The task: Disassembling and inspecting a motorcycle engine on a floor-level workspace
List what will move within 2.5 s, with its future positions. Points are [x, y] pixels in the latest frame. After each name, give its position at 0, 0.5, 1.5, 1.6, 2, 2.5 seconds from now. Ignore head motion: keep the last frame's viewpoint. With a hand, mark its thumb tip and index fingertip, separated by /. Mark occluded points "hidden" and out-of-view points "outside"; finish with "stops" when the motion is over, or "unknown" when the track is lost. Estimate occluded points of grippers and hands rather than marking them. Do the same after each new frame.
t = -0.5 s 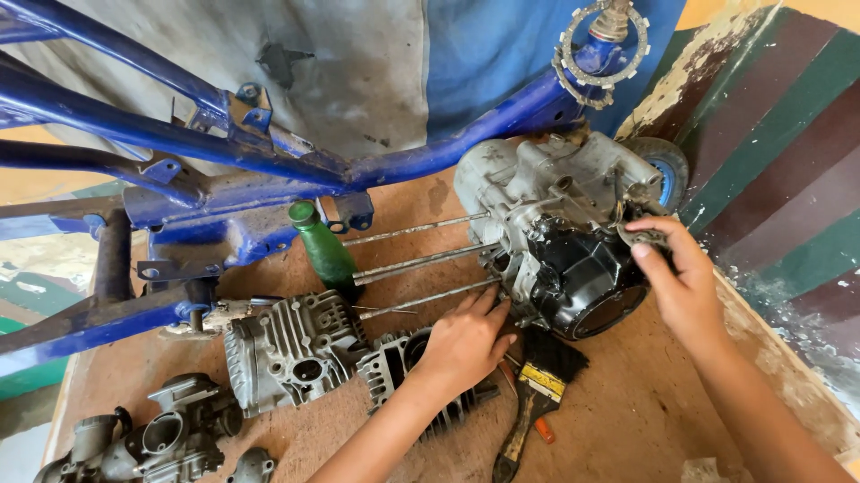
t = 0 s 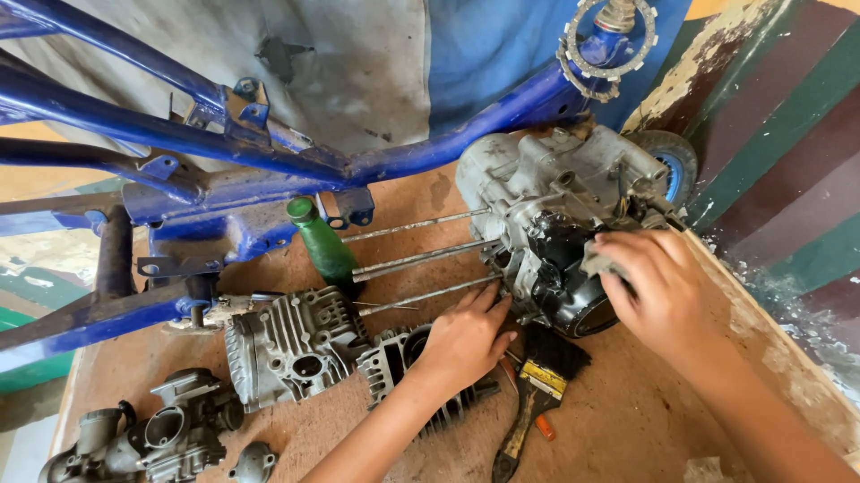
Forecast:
small gray piece of sandpaper: [599, 263] [570, 275] [567, 295] [573, 279] [579, 278] [570, 316]
right hand: [600, 259]/[601, 244] [583, 270]/[571, 256] [575, 286]/[573, 285] [582, 265]/[581, 262] [586, 270]/[590, 262] [578, 323]/[570, 307]

